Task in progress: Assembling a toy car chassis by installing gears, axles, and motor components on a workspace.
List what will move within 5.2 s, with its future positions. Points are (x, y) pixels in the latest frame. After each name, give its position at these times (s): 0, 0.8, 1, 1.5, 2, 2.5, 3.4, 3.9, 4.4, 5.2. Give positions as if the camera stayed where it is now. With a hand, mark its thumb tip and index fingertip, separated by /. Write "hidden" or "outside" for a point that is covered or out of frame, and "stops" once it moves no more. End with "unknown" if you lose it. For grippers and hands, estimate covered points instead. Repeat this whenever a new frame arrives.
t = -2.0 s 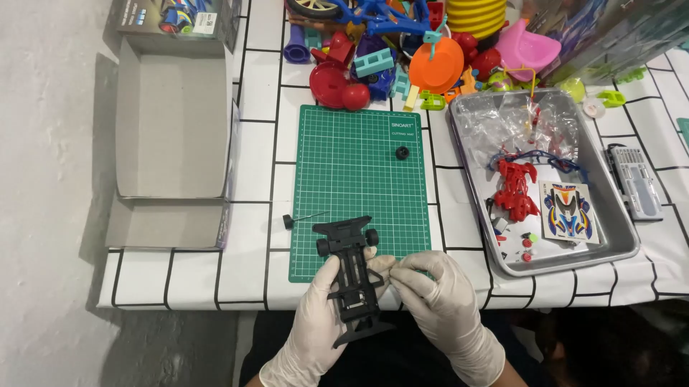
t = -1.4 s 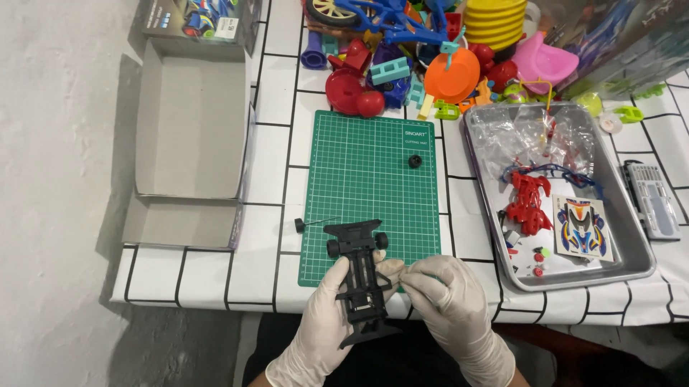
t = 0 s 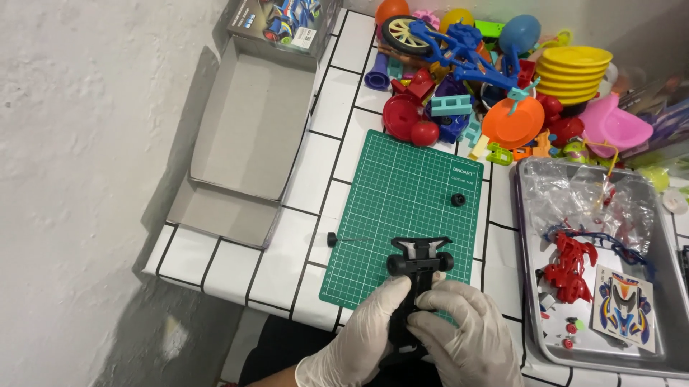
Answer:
black toy car chassis: (413, 292) (414, 290) (414, 294) (418, 299) (415, 299) (413, 300) (411, 300) (412, 300) (411, 302) (405, 304)
left hand: (408, 276)/(441, 282) (414, 267)/(437, 276) (405, 270)/(446, 277) (414, 282)/(450, 288) (411, 283)/(449, 286) (410, 283)/(446, 286) (407, 282)/(446, 289) (403, 279)/(450, 295) (401, 282)/(446, 291) (395, 279)/(440, 287)
right hand: (409, 322)/(412, 316) (407, 323)/(409, 320) (416, 320)/(416, 305) (409, 328)/(409, 309) (411, 326)/(408, 306) (407, 326)/(406, 308) (405, 325)/(407, 310) (410, 325)/(405, 303) (404, 328)/(407, 310) (406, 329)/(400, 304)

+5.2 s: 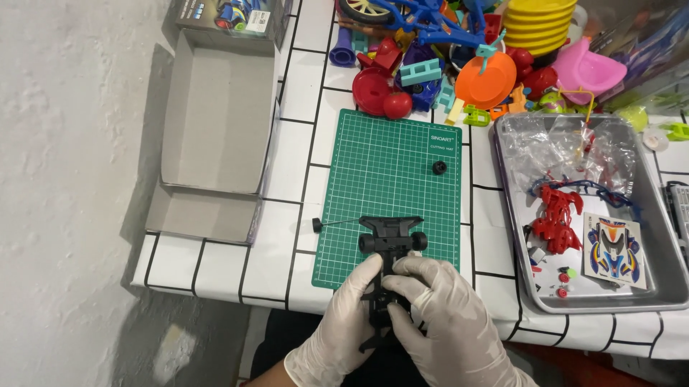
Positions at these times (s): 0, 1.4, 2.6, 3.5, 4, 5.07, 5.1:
black toy car chassis: (389, 279) (384, 260) (384, 151) (405, 165) (397, 165) (404, 157) (404, 158)
left hand: (375, 256)/(422, 258) (369, 233)/(412, 238) (374, 125)/(409, 125) (399, 136)/(434, 140) (387, 141)/(424, 145) (389, 136)/(429, 140) (389, 136)/(429, 141)
right hand: (393, 303)/(384, 280) (456, 288)/(454, 267) (557, 174)/(490, 153) (506, 173)/(478, 161) (489, 170)/(483, 154) (458, 192)/(463, 165) (458, 192)/(463, 166)

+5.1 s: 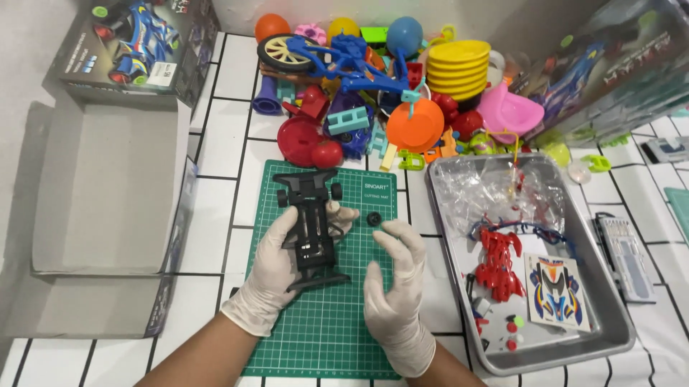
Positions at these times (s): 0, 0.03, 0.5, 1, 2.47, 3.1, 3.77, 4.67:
right hand: (379, 261)/(378, 235) (380, 260)/(378, 235) (402, 249)/(402, 226) (455, 269)/(473, 239) unknown

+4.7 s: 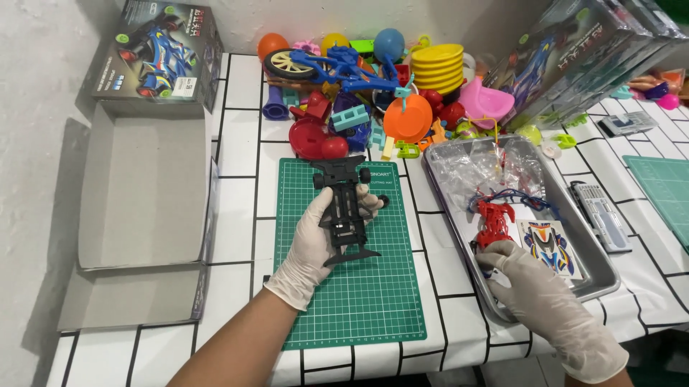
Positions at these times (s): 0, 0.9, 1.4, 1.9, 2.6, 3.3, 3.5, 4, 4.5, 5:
black toy car chassis: (344, 210) (345, 210) (336, 205) (342, 205) (346, 212) (348, 212) (348, 212) (351, 215) (348, 212) (357, 216)
small silver motor with blue cap: hidden (484, 238) (400, 196) (397, 198) (380, 227) (344, 238) (344, 238) (349, 240) (346, 236) (431, 216)
left hand: (331, 188)/(366, 189) (330, 188)/(365, 189) (322, 185)/(354, 181) (324, 184)/(357, 178) (337, 187)/(367, 189) (339, 190)/(371, 194) (342, 189)/(372, 195) (343, 193)/(372, 203) (341, 191)/(371, 200) (344, 192)/(380, 199)
right hand: (492, 283)/(477, 261) (503, 242)/(479, 222) (416, 197)/(401, 191) (412, 197)/(392, 186) (383, 241)/(376, 218) (353, 245)/(346, 227) (354, 245)/(347, 228) (358, 246)/(354, 231) (356, 244)/(349, 227) (430, 235)/(426, 202)

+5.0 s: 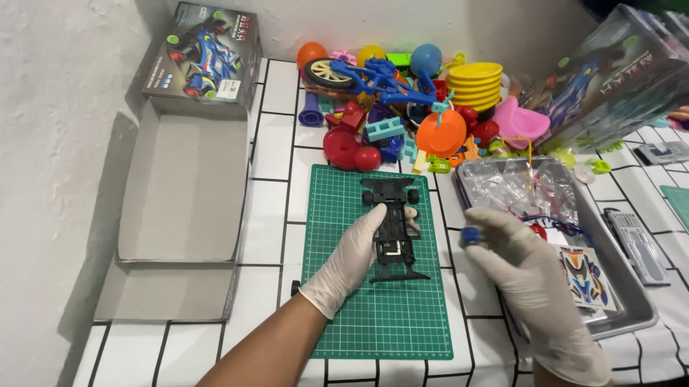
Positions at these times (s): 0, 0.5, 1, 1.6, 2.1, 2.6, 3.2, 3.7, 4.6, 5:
black toy car chassis: (393, 228) (387, 242) (379, 241) (381, 243) stops
small silver motor with blue cap: (472, 234) (563, 290) (560, 309) (554, 294) (427, 295) (448, 290) (441, 291) (439, 292) (436, 298) (441, 300)
left hand: (382, 203)/(415, 213) (390, 222)/(383, 245) (384, 227)/(368, 244) (381, 226)/(374, 229) (407, 322)/(406, 297) (418, 323)/(418, 307) (418, 318)/(417, 306) (415, 317)/(416, 306) (431, 310)/(422, 288) (436, 307)/(424, 290)
right hand: (468, 253)/(466, 219) (568, 302)/(555, 287) (565, 323)/(563, 317) (550, 311)/(547, 293) (434, 297)/(426, 285) (449, 302)/(439, 270) (436, 303)/(432, 284) (432, 303)/(434, 287) (432, 308)/(436, 293) (443, 306)/(432, 290)

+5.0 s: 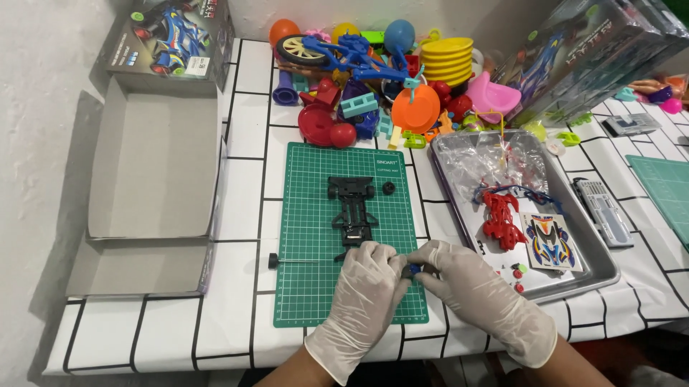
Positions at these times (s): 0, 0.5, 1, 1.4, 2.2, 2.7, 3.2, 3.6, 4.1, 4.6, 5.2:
small silver motor with blue cap: (413, 269) (405, 265) (400, 268) (403, 270) (406, 270) (408, 269) (386, 195) (362, 178) (377, 165) (363, 178) (366, 167)
tiny pale pinion gear: hidden hidden hidden hidden hidden hidden hidden (361, 194) (374, 175) (364, 172) (371, 162)
left hand: (408, 276)/(396, 260) (406, 273)/(398, 255) (404, 273)/(397, 255) (405, 274)/(395, 265) (399, 273)/(396, 272) (412, 277)/(404, 266) (397, 203)/(393, 204) (363, 176)/(368, 178) (344, 155)/(354, 151) (359, 167)/(362, 156) (359, 171)/(364, 146)
right hand: (415, 275)/(405, 260) (407, 271)/(398, 251) (401, 265)/(402, 276) (401, 266)/(403, 275) (400, 270)/(400, 277) (428, 254)/(409, 265) (411, 189)/(382, 182) (366, 183)/(355, 161) (383, 164)/(373, 149) (370, 178)/(363, 170) (374, 172)/(363, 160)

